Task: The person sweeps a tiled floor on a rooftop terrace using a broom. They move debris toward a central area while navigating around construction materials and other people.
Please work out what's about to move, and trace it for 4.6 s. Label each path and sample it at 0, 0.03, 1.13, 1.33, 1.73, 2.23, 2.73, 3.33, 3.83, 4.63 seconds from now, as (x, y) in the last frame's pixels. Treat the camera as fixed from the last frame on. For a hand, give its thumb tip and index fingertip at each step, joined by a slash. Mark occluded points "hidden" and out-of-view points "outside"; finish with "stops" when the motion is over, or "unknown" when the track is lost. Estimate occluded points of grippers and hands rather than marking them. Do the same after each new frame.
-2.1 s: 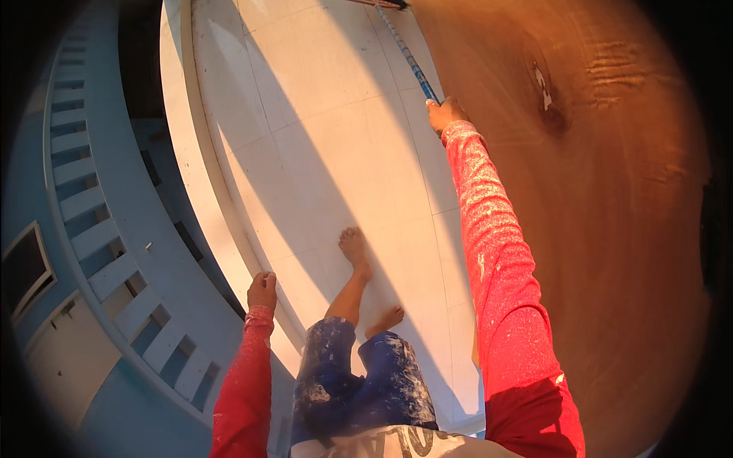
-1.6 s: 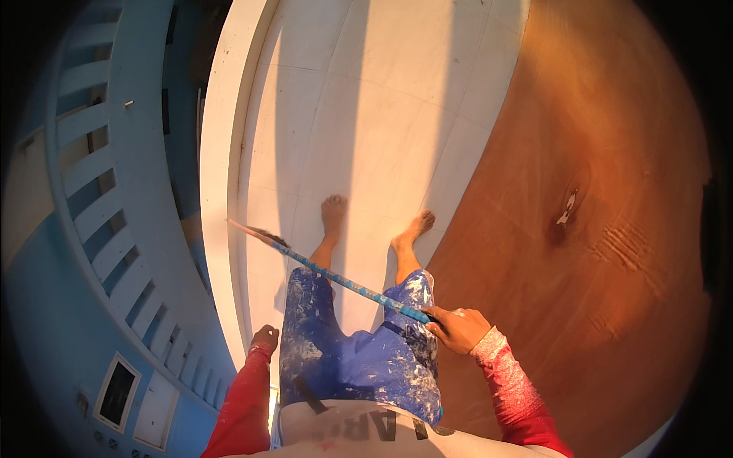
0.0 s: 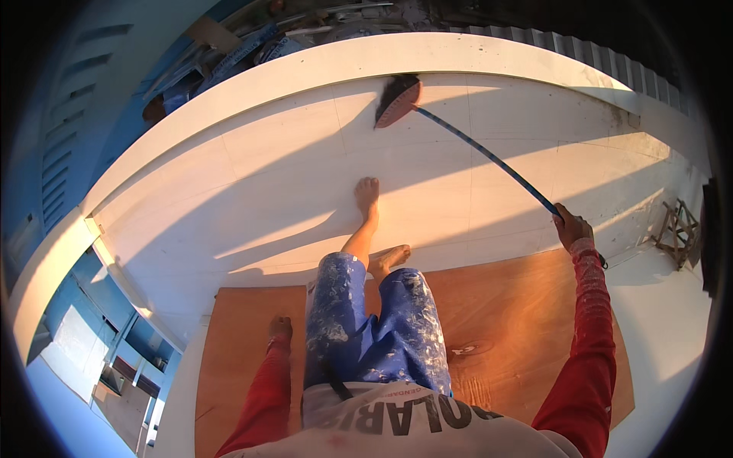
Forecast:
broom with blue handle and pink head: (479, 148) (513, 151) (608, 210) (519, 187) (526, 156) (445, 157) (500, 94) (574, 128) (627, 139) (600, 177)
left hand: (285, 316)/(284, 319) (287, 317)/(287, 320) (327, 304)/(324, 303) (346, 281)/(342, 280) (336, 254)/(331, 258) (382, 245)/(378, 248) (401, 273)/(395, 272) (400, 240)/(393, 241) (416, 191)/(397, 196) (449, 97)/(430, 100)
right hand: (528, 203)/(529, 195) (563, 218)/(566, 212) (625, 281)/(628, 275) (575, 258)/(575, 250) (576, 210)/(577, 204) (580, 230)/(569, 203) (583, 163)/(573, 136) (615, 199)/(614, 179) (640, 209)/(641, 198) (614, 219)/(613, 211)

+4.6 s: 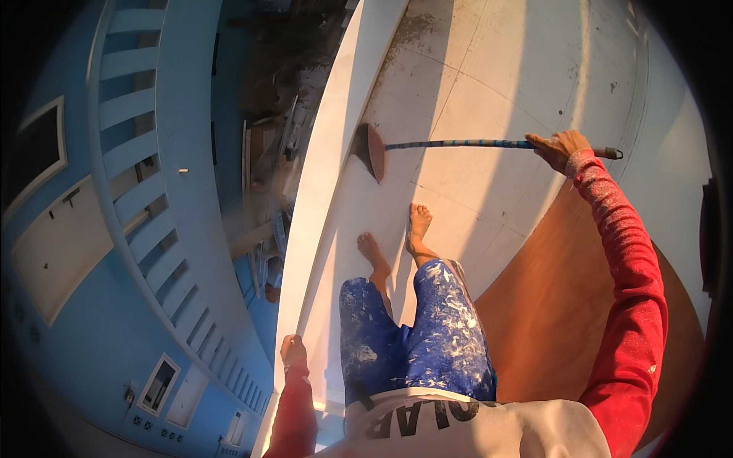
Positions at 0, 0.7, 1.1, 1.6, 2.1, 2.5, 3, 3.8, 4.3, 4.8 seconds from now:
broom with blue handle and pink head: (472, 143) (469, 170) (546, 70) (577, 89) (428, 196) outside (514, 282) (469, 229) (528, 245) (346, 361)
left hand: (298, 336)/(299, 338) (302, 314)/(305, 319) (306, 325)/(304, 332) (288, 287)/(286, 293) (338, 225)/(335, 229) (300, 207)/(296, 211) (292, 133)/(282, 135) (464, 47)/(454, 48) (471, 46)/(460, 40) (417, 56)/(412, 33)
right hand: (544, 151)/(537, 138) (536, 178)/(535, 166) (628, 135)/(625, 124) (634, 148)/(637, 144) (477, 194)/(481, 201) unknown

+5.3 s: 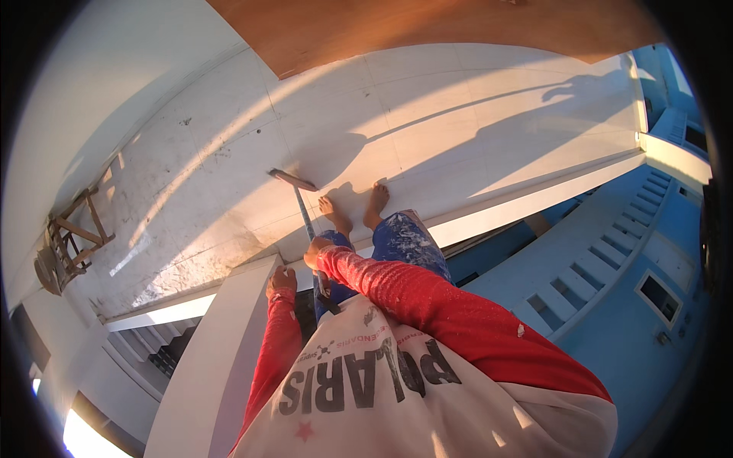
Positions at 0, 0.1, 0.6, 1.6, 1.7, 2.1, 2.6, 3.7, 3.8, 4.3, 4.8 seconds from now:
broom with blue handle and pink head: (306, 220) (288, 221) (504, 134) (488, 73) (455, 61) (188, 167) (413, 83) (342, 111) (295, 126) (282, 151) (218, 202)
left hand: (289, 271)/(284, 271) (285, 264)/(282, 264) (278, 287)/(274, 291) (288, 257)/(289, 260) (264, 234)/(266, 234) (256, 241)/(262, 244) (289, 282)/(298, 285) (426, 274)/(431, 276) (433, 257)/(438, 259) (411, 251)/(411, 256) (412, 259)/(413, 256)
right hand: (314, 260)/(317, 261) (323, 254)/(324, 253) (496, 162)/(496, 164) (486, 100)/(487, 103) (448, 86)/(446, 91) (219, 174)/(223, 177) (462, 92)/(474, 90) (415, 96)/(409, 89) (356, 110)/(352, 103) (346, 115)/(341, 110) (255, 170)/(254, 165)

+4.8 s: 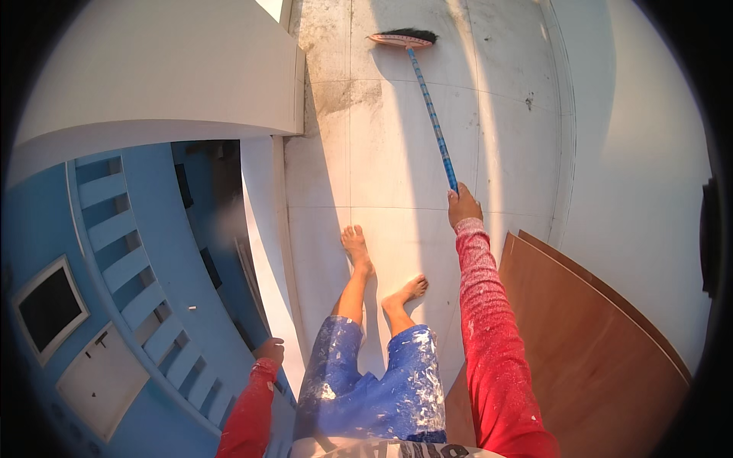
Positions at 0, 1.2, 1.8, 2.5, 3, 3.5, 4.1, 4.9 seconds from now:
broom with blue handle and pink head: (432, 114) (359, 197) (416, 230) (474, 229) (603, 180) (631, 275) (675, 108) hidden
left hand: (280, 348)/(281, 344) (318, 318)/(322, 316) (283, 324)/(285, 325) (259, 249)/(259, 252) (320, 107)/(313, 117) (318, 83)/(309, 98) (331, 78)/(324, 93) (375, 45)/(364, 61)
right hand: (452, 208)/(456, 203) (379, 307)/(390, 290) (443, 333)/(450, 320) (480, 343)/(486, 332) (591, 339)/(581, 325) (628, 302)/(619, 308) unknown

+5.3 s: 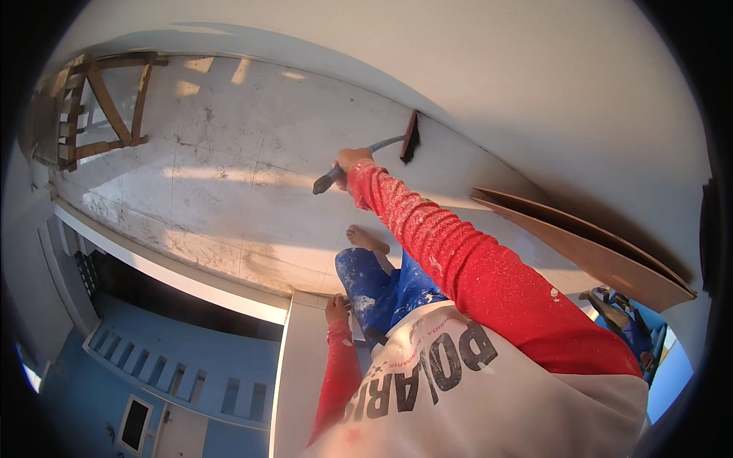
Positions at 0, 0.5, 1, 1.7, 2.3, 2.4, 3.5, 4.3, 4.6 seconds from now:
broom with blue handle and pink head: (376, 147) (336, 181) (212, 152) (385, 145) (369, 150) (364, 152) (236, 167) (340, 226) (315, 203)
left hand: (338, 293)/(341, 293) (285, 280)/(288, 280) (288, 303)/(293, 303) (409, 295)/(413, 297) (441, 304)/(446, 304) (443, 303)/(448, 303) (413, 278)/(418, 277) (413, 258)/(419, 254) (403, 223)/(412, 218)
right hand: (339, 156)/(335, 160) (358, 229)/(353, 218) (211, 182)/(213, 186) (455, 163)/(439, 154) (349, 168)/(345, 165) (349, 170)/(342, 166) (269, 140)/(263, 133) (314, 184)/(314, 181) (295, 178)/(298, 175)

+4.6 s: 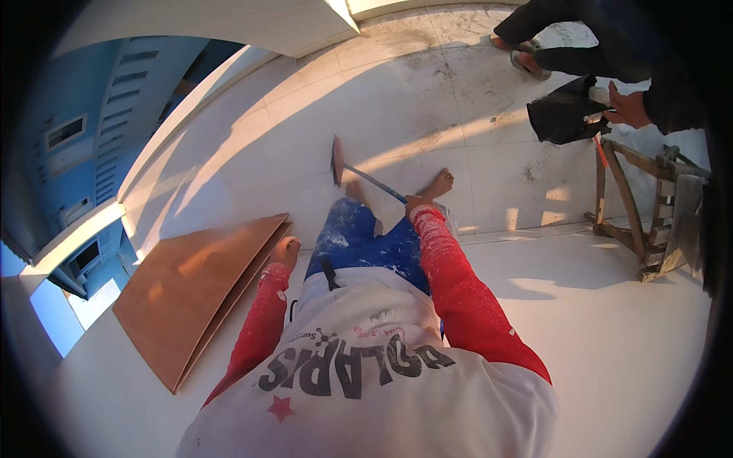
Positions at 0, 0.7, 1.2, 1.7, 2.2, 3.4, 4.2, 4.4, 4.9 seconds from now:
broom with blue handle and pink head: (381, 187) (422, 131) (512, 92) (363, 77) (459, 14) (494, 9) (465, 4) (577, 19) outside
left hand: (299, 241)/(298, 241) (309, 275)/(308, 277) (273, 228)/(275, 232) (277, 165)/(280, 168) (300, 251)/(301, 262) (308, 167)/(311, 178) (320, 150)/(320, 161) (353, 153)/(353, 166) (355, 108)/(353, 119)
right hand: (409, 204)/(411, 201) (488, 155)/(487, 151) (571, 128)/(573, 119) (414, 79)/(421, 82) (541, 38)/(540, 37) (550, 28)/(566, 40) (508, 13)/(507, 10) (633, 46)/(635, 46) (517, 11)/(520, 17)

